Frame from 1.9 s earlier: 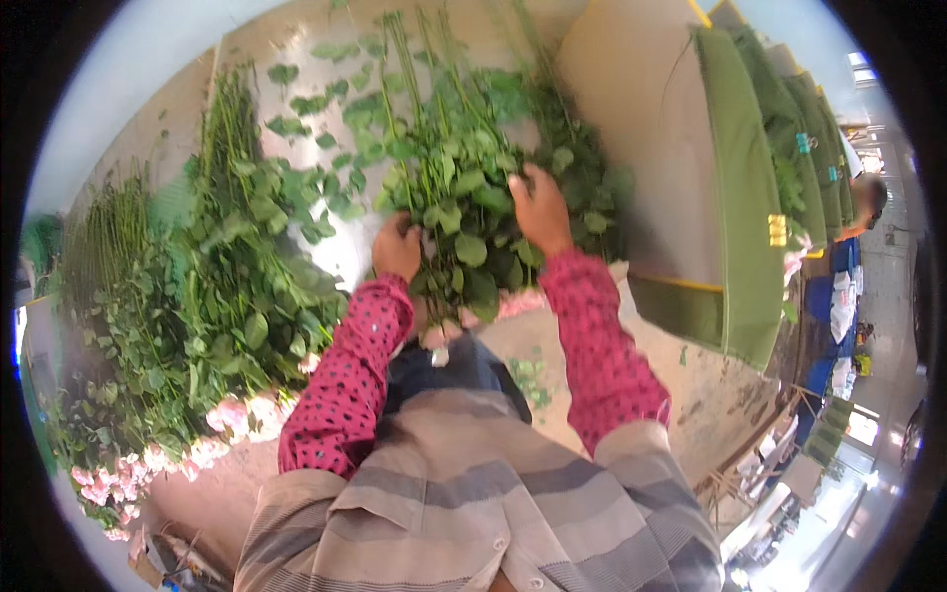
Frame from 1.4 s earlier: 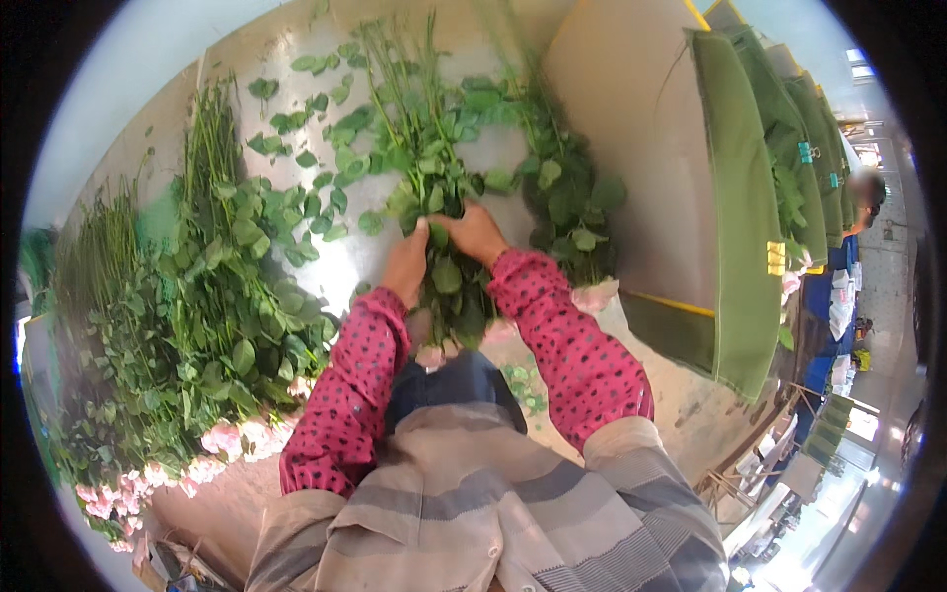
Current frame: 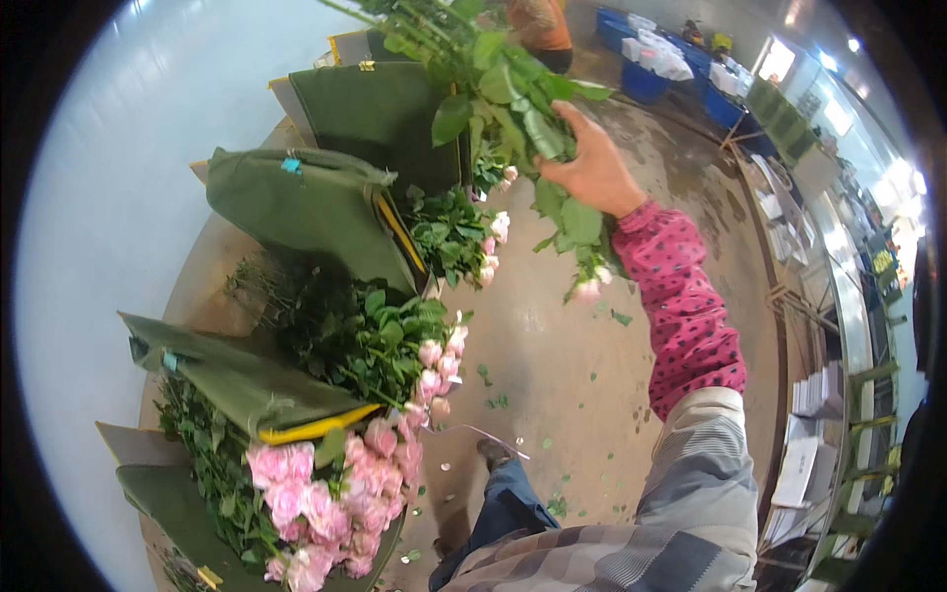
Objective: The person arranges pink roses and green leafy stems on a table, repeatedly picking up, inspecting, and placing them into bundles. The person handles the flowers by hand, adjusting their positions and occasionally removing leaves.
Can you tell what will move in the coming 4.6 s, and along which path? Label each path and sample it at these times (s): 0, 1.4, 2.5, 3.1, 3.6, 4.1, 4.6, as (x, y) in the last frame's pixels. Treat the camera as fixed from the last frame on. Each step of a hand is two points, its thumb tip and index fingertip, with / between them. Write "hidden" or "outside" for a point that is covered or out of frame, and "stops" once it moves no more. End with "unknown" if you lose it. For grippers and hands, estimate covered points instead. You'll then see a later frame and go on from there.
long-stemmed pink rose: hidden hidden hidden outside (248, 584) (262, 570) (260, 545)
left hand: (412, 578)/(415, 575) (439, 586)/(441, 581) outside outside outside outside (289, 591)/(285, 586)
right hand: (540, 159)/(555, 100) (525, 414)/(522, 416) outside outside outside (264, 574)/(268, 572) (271, 559)/(282, 556)

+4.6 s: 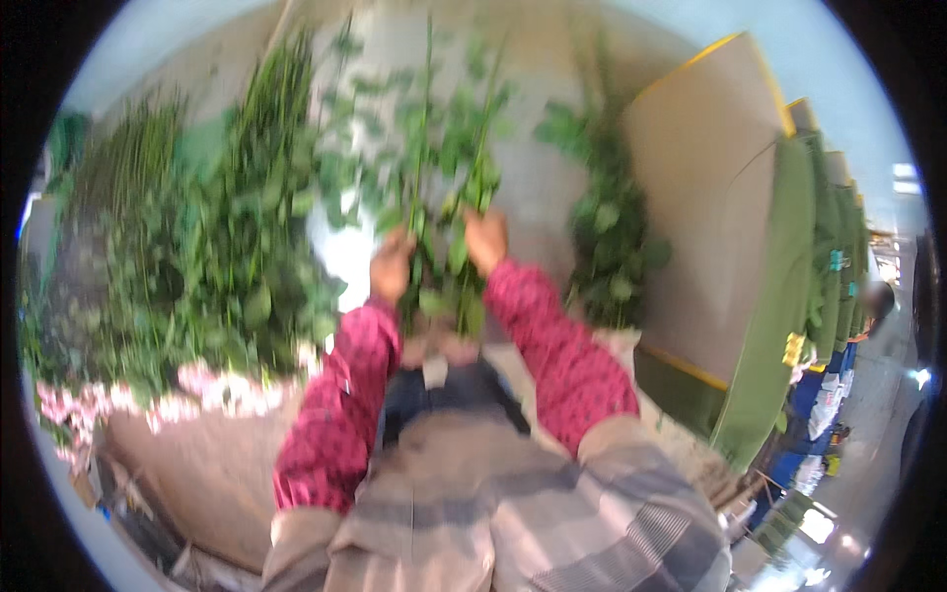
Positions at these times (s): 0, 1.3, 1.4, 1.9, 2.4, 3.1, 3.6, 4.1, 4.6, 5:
long-stemmed pink rose: (476, 185) (498, 226) (499, 228) (514, 202) (520, 182) (505, 213) (498, 224) (502, 226) (496, 234) (500, 247)
long-stemmed pink rose: (417, 185) (462, 263) stops
left hand: (410, 238)/(400, 224) (457, 336)/(464, 324) (458, 335)/(465, 323) (417, 280)/(421, 275) (335, 400)/(332, 400) (484, 392)/(495, 355) (482, 356)/(479, 346) (480, 341)/(476, 330) (466, 369)/(510, 380) (499, 381)/(529, 375)
right hand: (464, 206)/(468, 217) (496, 229)/(486, 232) (497, 228)/(486, 231) (523, 183)/(490, 182) (528, 182)/(491, 167) (488, 225)/(468, 183) (477, 224)/(454, 192) (503, 201)/(457, 186) (491, 224)/(451, 205) (496, 235)/(448, 217)

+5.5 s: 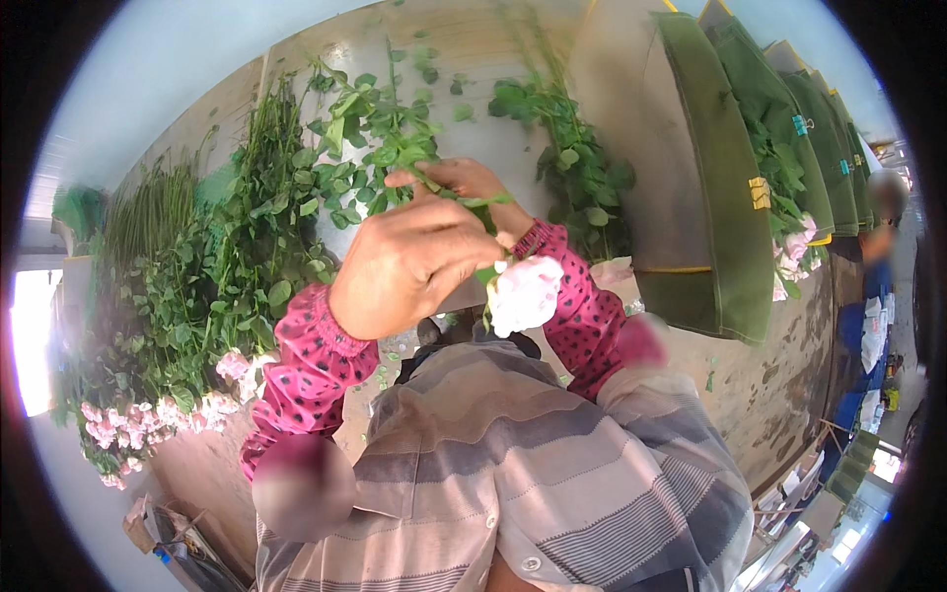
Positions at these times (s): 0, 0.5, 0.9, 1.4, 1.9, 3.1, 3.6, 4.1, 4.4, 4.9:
long-stemmed pink rose: (426, 178) (457, 153) (387, 144) (455, 156) (450, 123) (438, 176) (450, 179) (473, 156) (343, 160) (289, 487)
left hand: (478, 260)/(492, 250) (473, 252)/(472, 238) (452, 267)/(459, 259) (371, 228)/(371, 223) (335, 400)/(333, 397) (455, 249)/(458, 252) (467, 253)/(470, 252) (418, 255)/(421, 242) (387, 259)/(378, 236) (247, 519)/(249, 481)
right hand: (416, 171)/(397, 186) (444, 114)/(400, 114) (388, 142)/(372, 162) (436, 123)/(412, 138) (448, 92)/(449, 108) (431, 186)/(449, 186) (442, 187)/(456, 187) (475, 121)/(464, 142) (375, 111)/(353, 120) (327, 449)/(306, 446)

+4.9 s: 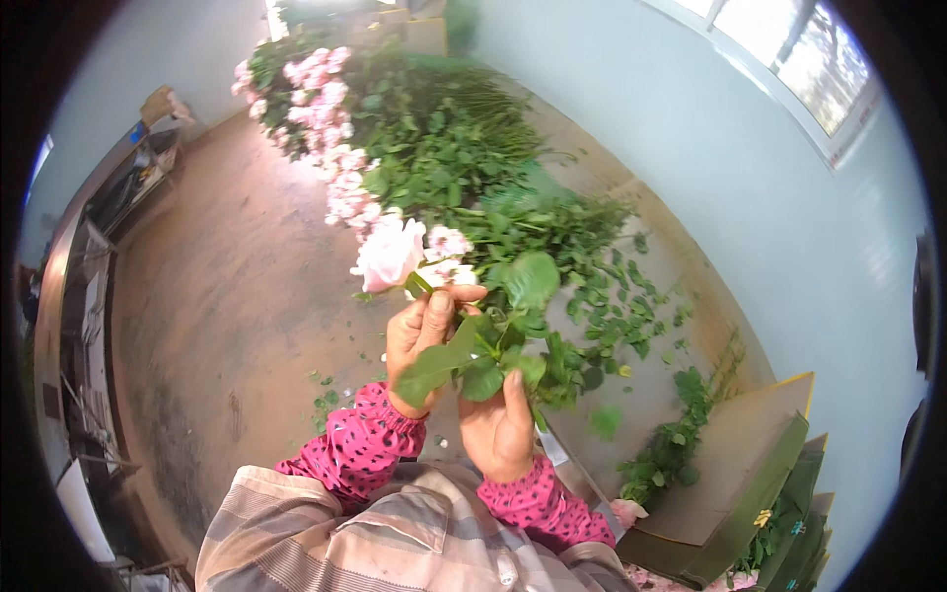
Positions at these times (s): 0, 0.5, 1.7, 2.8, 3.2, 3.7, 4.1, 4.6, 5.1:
long-stemmed pink rose: (466, 337) (329, 416) (375, 451) (377, 437) (368, 429) (323, 422) (323, 432) (341, 443) (360, 450)
left hand: (443, 291)/(477, 294) (326, 401)/(352, 398) (374, 437)/(392, 422) (375, 419)/(388, 402) (357, 413)/(375, 417) (309, 409)/(334, 387) (316, 409)/(334, 396) (338, 422)/(355, 406) (357, 431)/(371, 408)
right hand: (521, 371)/(492, 346) (376, 419)/(367, 425) (403, 437)/(400, 440) (388, 426)/(386, 421) (412, 413)/(409, 411) (431, 448)/(436, 434) (429, 455)/(430, 444) (427, 458)/(425, 457) (381, 460)/(374, 453)

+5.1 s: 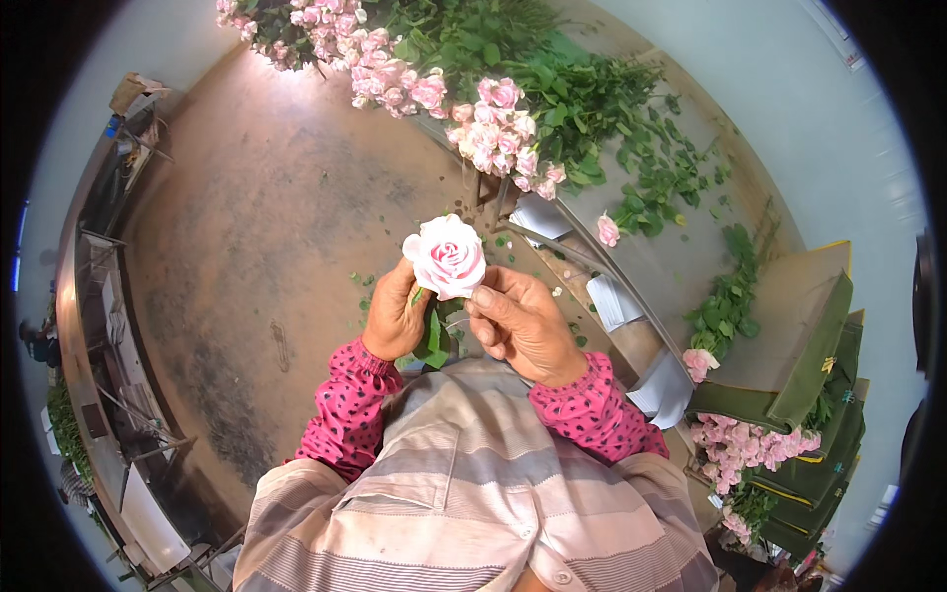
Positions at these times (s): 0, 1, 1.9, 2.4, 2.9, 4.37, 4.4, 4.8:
long-stemmed pink rose: (440, 303) (416, 294) (434, 302) (474, 317) (732, 225) (689, 244) (696, 243) (860, 331)
left hand: (433, 278)/(444, 248) (404, 262)/(428, 250) (430, 273)/(443, 253) (476, 283)/(495, 277) (668, 45)/(688, 20) (642, 242)/(644, 242) (643, 242)/(645, 243) (675, 268)/(675, 275)
right hand: (480, 290)/(465, 289) (506, 289)/(492, 286) (492, 328)/(496, 312) (476, 358)/(466, 351) (752, 290)/(693, 223) (678, 256)/(674, 255) (682, 255)/(678, 254) (843, 364)/(838, 366)

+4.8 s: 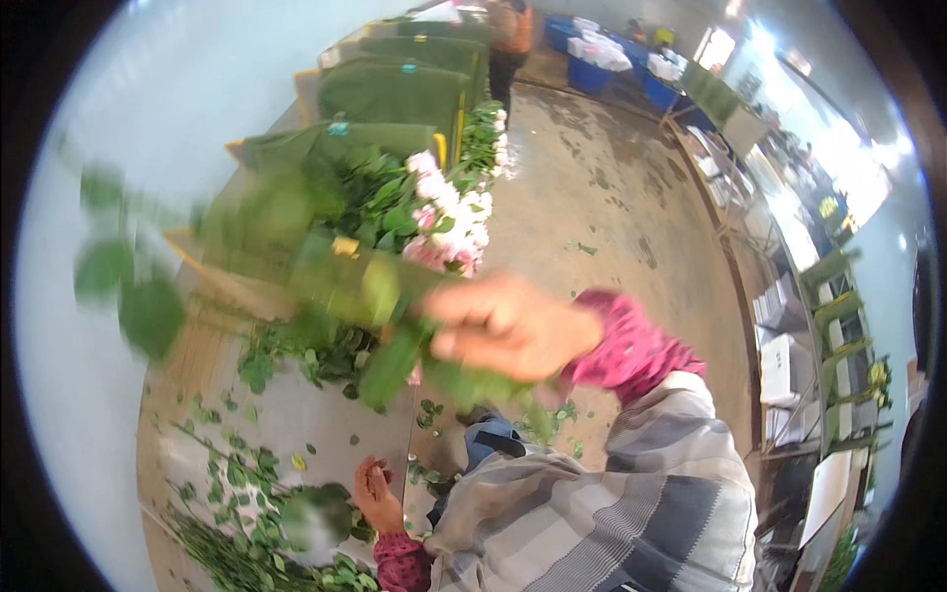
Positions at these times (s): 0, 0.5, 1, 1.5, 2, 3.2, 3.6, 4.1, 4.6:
long-stemmed pink rose: (355, 296) (417, 124) (409, 181) hidden hidden hidden hidden hidden hidden
long-stemmed pink rose: (297, 491) (297, 491) (297, 491) (297, 491) (297, 491) (283, 453) (278, 463) (281, 483) (281, 483)
long-stemmed pink rose: hidden hidden hidden hidden hidden hidden hidden (305, 577) (310, 516)
left hand: (373, 470)/(374, 459) (390, 462)/(384, 460) (394, 493)/(384, 490) (351, 530)/(340, 525) (323, 544)/(320, 543) (361, 461)/(352, 462) (332, 503)/(324, 504) outside outside
right hand: (444, 347)/(440, 340) (450, 140)/(442, 136) (425, 174)/(423, 169) (510, 210)/(507, 209) (456, 415)/(455, 416) (336, 469)/(334, 469) (340, 488)/(339, 491) (300, 585)/(306, 580) (281, 512)/(279, 506)

